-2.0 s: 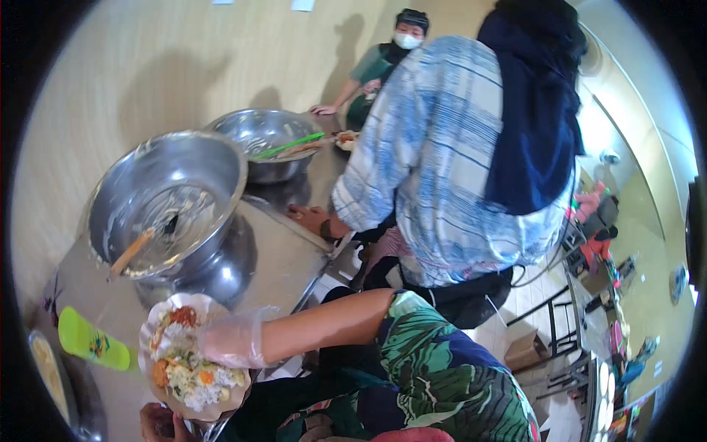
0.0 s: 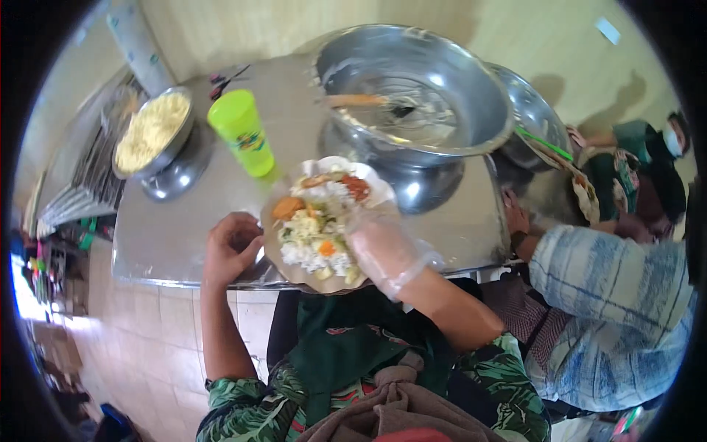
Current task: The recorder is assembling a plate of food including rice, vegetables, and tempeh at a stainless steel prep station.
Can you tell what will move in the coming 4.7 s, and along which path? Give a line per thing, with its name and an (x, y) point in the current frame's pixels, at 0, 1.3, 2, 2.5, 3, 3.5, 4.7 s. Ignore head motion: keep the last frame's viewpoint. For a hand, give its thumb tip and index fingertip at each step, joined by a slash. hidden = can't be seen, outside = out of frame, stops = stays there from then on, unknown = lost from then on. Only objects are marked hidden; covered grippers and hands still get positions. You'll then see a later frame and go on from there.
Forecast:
handful of rice and vegetables: (347, 230) (309, 233) hidden hidden hidden hidden hidden
left hand: (259, 236)/(251, 224) (244, 252)/(237, 242) (240, 257)/(232, 243) (243, 252)/(235, 240) (234, 250)/(230, 238) (227, 248)/(222, 235) (244, 246)/(235, 244)
right hand: (356, 243)/(355, 241) (338, 242)/(296, 217) (323, 214)/(314, 195) (368, 238)/(345, 224) (371, 225)/(356, 209) (313, 247)/(309, 225) (356, 247)/(354, 222)

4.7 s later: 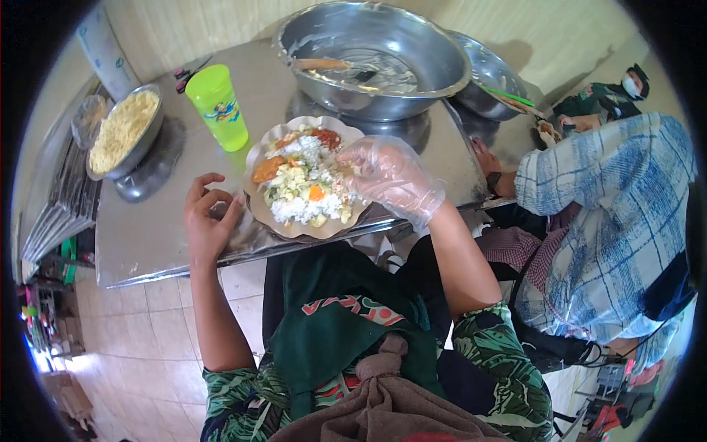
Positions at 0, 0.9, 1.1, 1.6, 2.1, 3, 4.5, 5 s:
left hand: (240, 203)/(230, 202) (255, 217)/(244, 206) (258, 217)/(246, 207) (258, 222)/(246, 209) (260, 222)/(247, 211) stops
right hand: (350, 183)/(345, 161) (345, 208)/(336, 175) (348, 191)/(340, 169) (348, 170)/(344, 156) (353, 159)/(351, 152) (353, 188)/(347, 164) (346, 163)/(344, 146) (337, 173)/(339, 156)

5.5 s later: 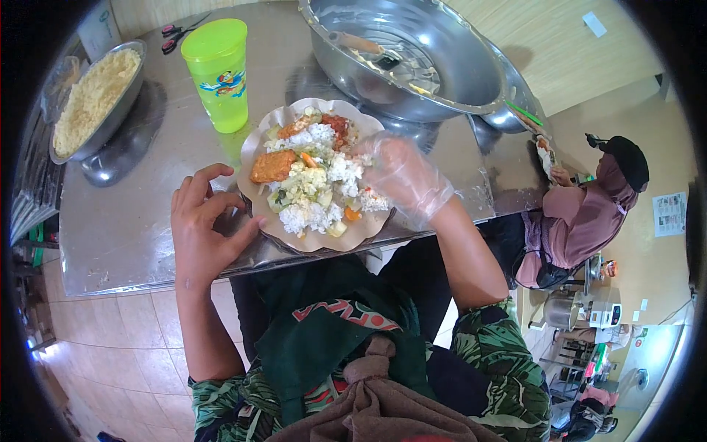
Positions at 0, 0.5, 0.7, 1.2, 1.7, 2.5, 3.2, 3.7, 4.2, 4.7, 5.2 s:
clump of rice mixed with sambal: (369, 197) (374, 198) (370, 193) (368, 186) (365, 196) (362, 189) (356, 184) (356, 191) (360, 195) stops
right hand: (361, 182)/(358, 153) (350, 176)/(348, 148) (361, 180)/(360, 153) (365, 174)/(360, 150) (348, 171)/(344, 152) (360, 179)/(358, 153) (372, 193)/(363, 160) (366, 180)/(356, 163) (311, 144)/(306, 123) (289, 137)/(291, 133) (269, 129)/(271, 123)

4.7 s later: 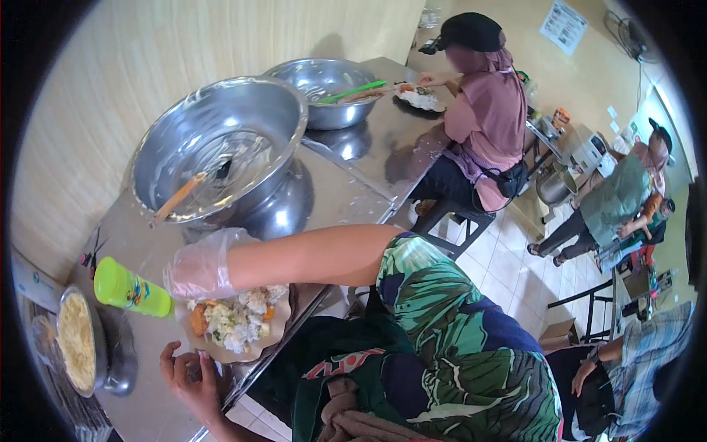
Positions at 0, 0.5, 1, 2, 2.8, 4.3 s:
right hand: (194, 292)/(195, 286) (185, 290)/(184, 285) (183, 288)/(183, 288) (189, 291)/(190, 289) (246, 273)/(238, 260) (246, 284)/(240, 280)

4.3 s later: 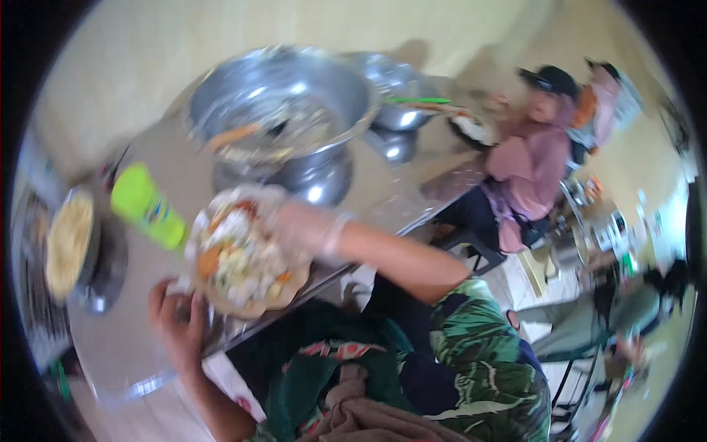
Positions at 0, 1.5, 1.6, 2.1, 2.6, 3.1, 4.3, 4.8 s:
clump of rice mixed with sambal: (268, 252) (291, 247) (291, 247) (288, 243) (281, 257) (268, 262) (265, 261) (276, 260)
right hand: (271, 238)/(264, 233) (300, 246)/(287, 231) (299, 245)/(287, 232) (288, 222)/(278, 216) (301, 260)/(267, 233) (267, 248)/(250, 242) (285, 268)/(287, 262) (294, 262)/(298, 259)

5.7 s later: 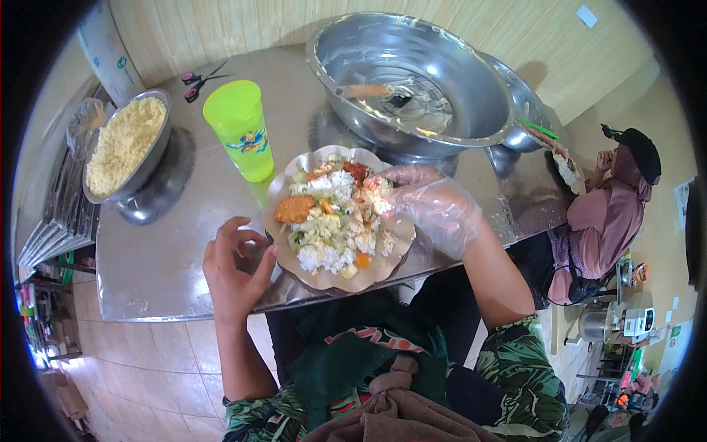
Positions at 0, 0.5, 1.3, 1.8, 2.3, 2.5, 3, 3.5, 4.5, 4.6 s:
left hand: (271, 250)/(251, 223) (263, 251)/(244, 238) (243, 292)/(198, 265) (258, 260)/(237, 245) (259, 255)/(253, 243) (268, 254)/(264, 247) (266, 255)/(260, 251) (274, 254)/(266, 253) stops
right hand: (390, 199)/(373, 187) (398, 195)/(358, 180) (367, 190)/(333, 168) (375, 214)/(352, 191) (369, 243)/(369, 190) (366, 236)/(363, 200) (376, 237)/(372, 209) (372, 212)/(372, 193) (371, 214)/(370, 200) (376, 209)/(372, 193)

